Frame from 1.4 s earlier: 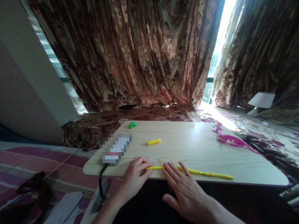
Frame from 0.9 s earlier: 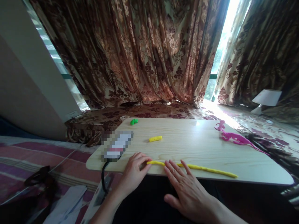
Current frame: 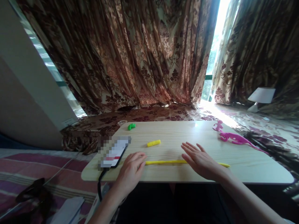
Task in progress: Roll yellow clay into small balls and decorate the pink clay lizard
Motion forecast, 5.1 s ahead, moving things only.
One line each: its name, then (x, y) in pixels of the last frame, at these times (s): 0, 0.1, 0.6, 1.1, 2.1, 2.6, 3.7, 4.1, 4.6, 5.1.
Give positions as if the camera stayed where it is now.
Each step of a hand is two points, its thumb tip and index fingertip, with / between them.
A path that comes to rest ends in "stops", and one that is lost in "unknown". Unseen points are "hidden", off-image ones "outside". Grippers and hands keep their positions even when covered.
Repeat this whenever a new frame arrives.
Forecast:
long yellow clay rope: (180, 162) (183, 161) (187, 163) (186, 168) (185, 167) (186, 165) (181, 156) (184, 157) (174, 158) (174, 158)
left hand: (146, 162)/(150, 157) (151, 162)/(154, 151) (163, 176)/(162, 157) (149, 182)/(152, 163) (187, 186)/(185, 163) (186, 185)/(185, 164) (151, 154)/(151, 157) (158, 153)/(161, 148) (209, 158)/(207, 157) (207, 154)/(208, 155)
right hand: (182, 155)/(180, 146) (195, 163)/(191, 152) unknown

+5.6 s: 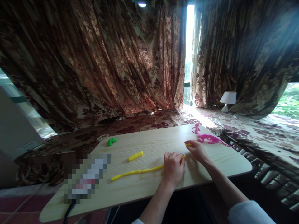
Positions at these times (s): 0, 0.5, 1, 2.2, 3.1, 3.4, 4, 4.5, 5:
long yellow clay rope: (149, 170) (148, 171) (144, 171) (140, 170) (143, 168) (140, 168) stops
small yellow clay ball: (188, 145) hidden hidden hidden hidden hidden hidden hidden (182, 154)
left hand: (183, 159)/(186, 158) (181, 161)/(183, 160) (177, 161)/(179, 162) (171, 161)/(174, 161) (169, 162)/(171, 160) (168, 162)/(171, 161) (167, 163)/(169, 162) (165, 163)/(167, 164) (164, 162)/(166, 161)
right hand: (187, 146)/(184, 143) (184, 158)/(181, 159) (180, 152)/(179, 155) (179, 150)/(176, 149) (174, 163)/(171, 162) (175, 150)/(172, 148) (173, 162)/(171, 161) (173, 152)/(170, 153) (170, 162)/(167, 162)

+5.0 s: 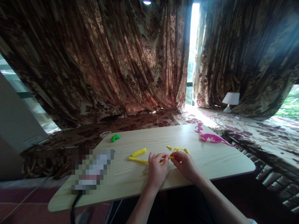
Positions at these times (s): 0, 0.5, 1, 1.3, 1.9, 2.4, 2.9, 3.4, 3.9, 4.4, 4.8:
long yellow clay rope: (144, 161) (144, 161) (144, 161) (143, 162) (142, 161) (143, 162) (144, 162) (145, 161) (165, 158) (161, 162) (161, 161)
left hand: (168, 158)/(170, 157) (168, 158)/(169, 158) (165, 158)/(168, 151) (165, 157)/(167, 155) (164, 156)/(167, 154) (165, 159)/(166, 156) (165, 159)/(167, 157) (163, 156)/(165, 153) (165, 159)/(168, 157) (165, 159)/(166, 159) (161, 158)/(165, 151)
right hand: (174, 159)/(171, 158) (173, 154)/(170, 154) (174, 152)/(168, 149) (171, 155)/(165, 154) (172, 146)/(168, 142) (171, 156)/(169, 155) (170, 152)/(169, 155) (169, 155)/(164, 151) (171, 158)/(167, 155) (172, 148)/(170, 149) (169, 148)/(163, 144)

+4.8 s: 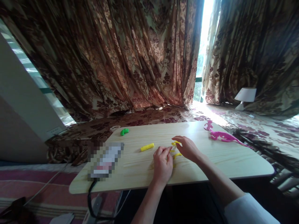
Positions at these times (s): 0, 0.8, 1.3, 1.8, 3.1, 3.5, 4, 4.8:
long yellow clay rope: (169, 155) (168, 154) (168, 154) (168, 154) (168, 149) hidden hidden hidden
left hand: (169, 153)/(173, 146) (171, 152)/(173, 150) (169, 151)/(173, 146) (172, 151)/(175, 149) (168, 149)/(168, 150) (163, 146)/(165, 146) (172, 164)/(175, 160) (171, 147)/(174, 146)
right hand: (177, 144)/(171, 139) (175, 150)/(172, 152) (178, 145)/(173, 140) (176, 152)/(171, 149) (171, 151)/(167, 153) (181, 140)/(175, 137) (198, 143)/(195, 140) (190, 144)/(189, 144)

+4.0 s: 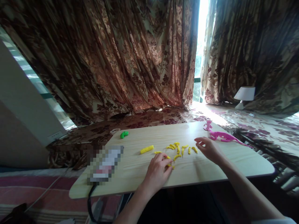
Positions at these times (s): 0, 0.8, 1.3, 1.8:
small yellow clay ball: (194, 149) (190, 146) (178, 151) (164, 158)
left hand: (171, 166)/(174, 162) (170, 149)/(173, 148) (174, 156)/(179, 157) (165, 161)/(166, 156)
right hand: (197, 144)/(194, 142) (189, 146)/(188, 145) (177, 158)/(172, 155) (176, 157)/(176, 159)

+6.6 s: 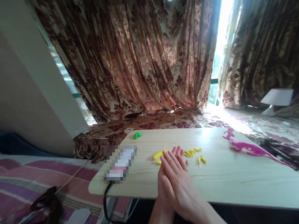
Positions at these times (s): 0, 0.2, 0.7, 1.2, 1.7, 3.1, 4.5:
small yellow clay ball: hidden (174, 168) (175, 169) (176, 170) (178, 171) (218, 158) (221, 159)
small yellow clay piece: (199, 161) (199, 161) (199, 161) (199, 161) (199, 161) (199, 161) (177, 168)
small yellow clay piece: (203, 160) (203, 160) (203, 160) (203, 160) (203, 160) (203, 160) (198, 166)
left hand: (169, 157)/(180, 148) (170, 158)/(179, 148) (167, 158)/(175, 148) (175, 161)/(191, 158) (174, 161)/(183, 154) (204, 166)/(206, 161) (181, 162)/(183, 157)
right hand: (168, 173)/(164, 154) (173, 171)/(168, 154) (169, 179)/(164, 159) (172, 168)/(167, 155) (177, 168)/(171, 156) (220, 160)/(214, 156) (200, 160)/(194, 161)

